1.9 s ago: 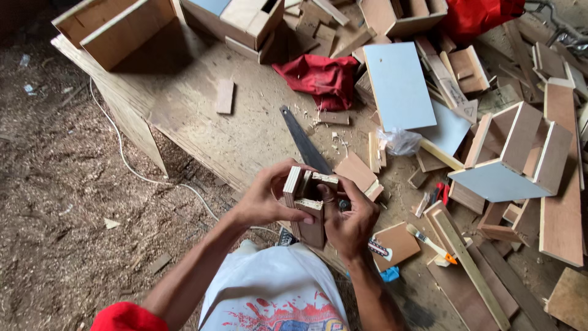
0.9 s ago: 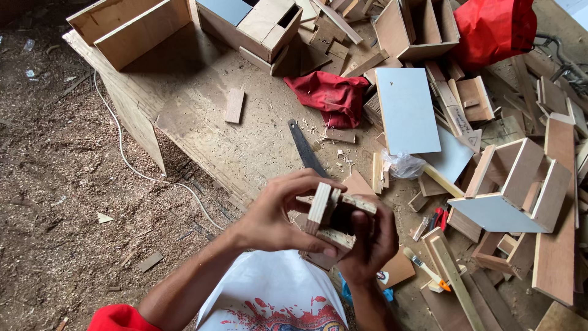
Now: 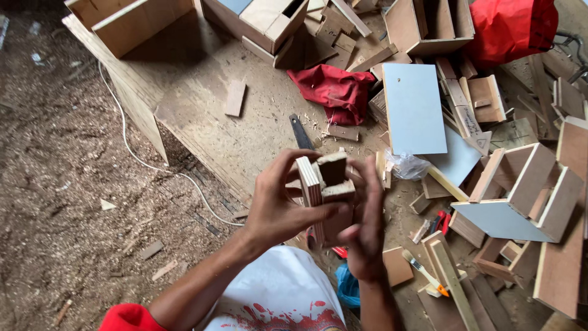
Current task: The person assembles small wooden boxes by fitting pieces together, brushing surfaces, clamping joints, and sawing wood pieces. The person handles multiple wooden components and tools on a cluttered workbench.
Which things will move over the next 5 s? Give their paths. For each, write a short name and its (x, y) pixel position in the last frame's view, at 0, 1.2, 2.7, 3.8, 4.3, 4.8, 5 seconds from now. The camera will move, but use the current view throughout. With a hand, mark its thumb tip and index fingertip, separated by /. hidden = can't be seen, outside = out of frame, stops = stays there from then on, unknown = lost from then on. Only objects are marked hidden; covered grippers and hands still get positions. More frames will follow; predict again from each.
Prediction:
narrow plywood box: (325, 198) (342, 225) (308, 201) (304, 184) (303, 175) (278, 179) (279, 189)
red claw hammer: (341, 253) (341, 253) (341, 253) (341, 253) (341, 253) (326, 232) (324, 232)
left hand: (341, 207)/(320, 153) (348, 238)/(343, 180) (303, 165)/(307, 150) (307, 187)/(292, 164) (301, 173)/(293, 165) (276, 175)/(272, 173) (276, 192)/(263, 179)
right hand: (352, 229)/(370, 159) (356, 248)/(331, 187) (322, 192)/(312, 169) (311, 176)/(299, 181) (306, 164)/(297, 163) (320, 236)/(326, 227) (317, 238)/(324, 231)

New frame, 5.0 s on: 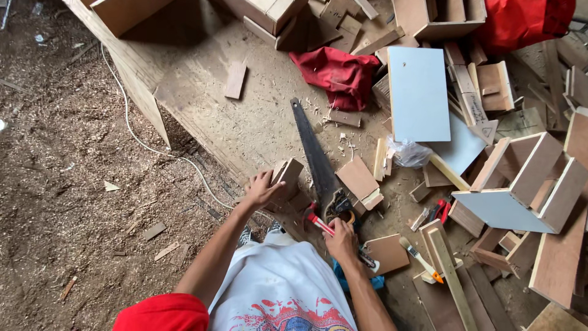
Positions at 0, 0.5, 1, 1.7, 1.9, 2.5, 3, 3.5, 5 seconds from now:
narrow plywood box: (286, 182) (280, 174) (277, 162) (291, 164) (292, 164) stops
red claw hammer: (331, 233) (328, 235) (328, 233) (328, 233) (328, 233) (330, 231) (348, 234) (346, 241) (347, 241)
small brown plywood piece: (300, 200) (300, 200) (300, 200) (300, 200) (300, 200) (300, 200) (311, 207) (320, 206) (329, 162)
left hand: (283, 185)/(270, 171) (281, 183)/(270, 169) (277, 161)/(268, 161) (294, 181)/(274, 155) (299, 184)/(279, 156) (291, 178)/(274, 156) (304, 224)/(312, 200) (310, 225)/(313, 197) (293, 159)/(294, 157)
right hand: (323, 233)/(331, 226) (319, 234)/(326, 229) (318, 233)/(325, 227) (314, 237)/(322, 230) (314, 236)/(322, 230) (318, 233)/(324, 230) (336, 236)/(341, 243) (335, 242)/(341, 249) (333, 243)/(336, 247)

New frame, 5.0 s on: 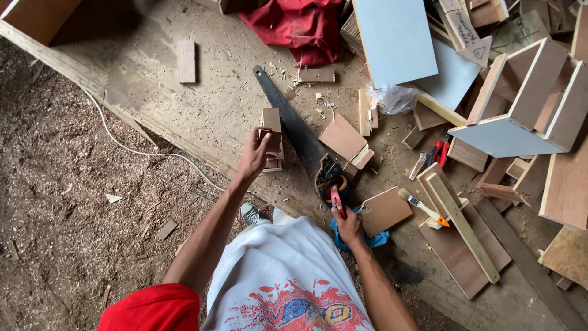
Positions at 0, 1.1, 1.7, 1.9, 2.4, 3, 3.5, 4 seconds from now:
narrow plywood box: (271, 138) (271, 138) (288, 121) (280, 123) (322, 147) (378, 127) (359, 149) (345, 131)
red claw hammer: (339, 208) (341, 206) (365, 229) stops
paintbrush with orange-tipped handle: (424, 209) (424, 209) (432, 193) (431, 190) (438, 173) (484, 212) outside (530, 136)
small brown plywood piece: (272, 143) (383, 125) stops
left hand: (268, 134)/(270, 131) (332, 171)/(340, 152) (303, 135)/(268, 115) (289, 137)/(264, 115) (302, 125)/(321, 133) (344, 85)/(377, 99) (331, 100)/(367, 119) (325, 131)/(342, 87)
right hand: (333, 209)/(338, 211) (327, 210)/(334, 215) (420, 205)/(433, 193) (424, 207)/(431, 196) (425, 184)/(429, 175) (431, 208)/(429, 188) outside (524, 140)/(535, 118)

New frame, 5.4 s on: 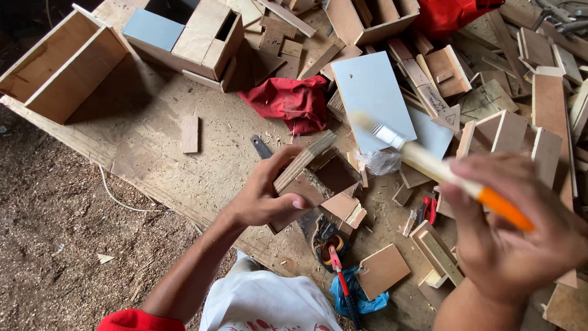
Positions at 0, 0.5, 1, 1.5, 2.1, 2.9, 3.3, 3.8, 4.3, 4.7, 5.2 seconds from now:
narrow plywood box: (308, 182) (301, 189) (310, 177) (284, 162) (291, 151) (300, 150) (298, 148) (293, 150) (286, 146) (288, 147) (290, 149)
paintbrush with orange-tipped handle: (439, 169) (435, 175) (437, 199) (419, 183) (338, 213) (325, 218) (333, 223) (345, 186) (344, 182) (328, 196) (362, 159)
left hand: (303, 207)/(305, 157) (286, 208)/(298, 152) (306, 218)/(304, 148) (260, 162)/(278, 137) (273, 143)/(283, 122) (282, 139)/(294, 115) (273, 133)/(290, 124) (265, 131)/(290, 128) (253, 128)/(291, 126) (254, 126)/(293, 125) (263, 131)/(287, 130)
right hand: (437, 189)/(452, 175) (441, 201)/(450, 187) (439, 195)/(440, 187) (443, 183)/(443, 176) (333, 219)/(335, 202) (342, 234)/(325, 229) (346, 235)/(339, 222) (352, 197)/(351, 182) (348, 190)/(346, 168) (345, 211)/(341, 192) (385, 178)/(383, 168)

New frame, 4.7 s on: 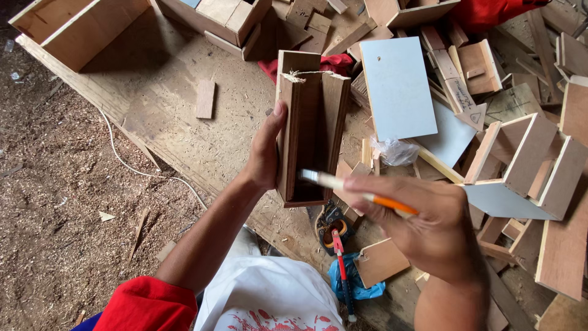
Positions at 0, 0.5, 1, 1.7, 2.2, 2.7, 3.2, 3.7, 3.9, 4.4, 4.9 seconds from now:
narrow plywood box: (310, 131) (310, 134) (311, 131) (298, 156) (302, 170) (303, 165) (327, 173) (321, 184) (315, 186) stops
paintbrush with orange-tipped handle: (354, 188) (398, 150) (367, 196) (419, 162) (385, 222) (420, 172) (382, 182) (430, 143) (372, 204) (358, 220) (358, 220)
left hand: (279, 106)/(317, 110) (286, 112)/(309, 114) (286, 112)/(308, 110) (281, 124)/(331, 131) (281, 125)/(333, 132) (285, 118)/(333, 144) (309, 133)/(335, 130) (307, 145)/(333, 156) (302, 147)/(326, 158) stops
right hand: (369, 205)/(367, 186) (420, 177)/(418, 166) (384, 213)/(379, 194) (429, 171)/(431, 163) (395, 209)/(387, 204) (418, 210)/(412, 200) (371, 223)/(369, 203) (416, 182)/(416, 179) (372, 216)/(371, 214) (338, 254)/(343, 253) (327, 262)/(334, 263)

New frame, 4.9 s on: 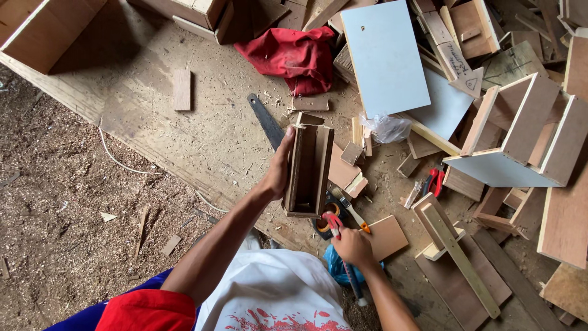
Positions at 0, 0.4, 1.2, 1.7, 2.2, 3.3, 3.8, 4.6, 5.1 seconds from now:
narrow plywood box: (308, 167) (307, 166) (305, 167) (277, 170) (277, 184) (271, 178) (290, 185) (280, 191) (279, 196)
red claw hammer: (344, 250) (351, 218) (341, 202) (331, 205) (284, 180) (307, 178) (306, 167) (301, 166) (299, 165)
left hand: (288, 130)/(316, 136) (286, 130)/(315, 139) (286, 135)/(311, 140) (285, 185)/(267, 158) (283, 194)/(276, 164) (280, 194)/(276, 165) (295, 206)/(292, 156) (284, 210)/(280, 172) (281, 210)/(279, 178)
right hand: (333, 235)/(340, 235) (344, 206)/(345, 213) (336, 187)/(336, 192) (327, 189)/(329, 194) (304, 187)/(305, 180) (316, 184)/(326, 185) (317, 189)/(312, 169) (292, 184)/(278, 175) (286, 184)/(277, 180)

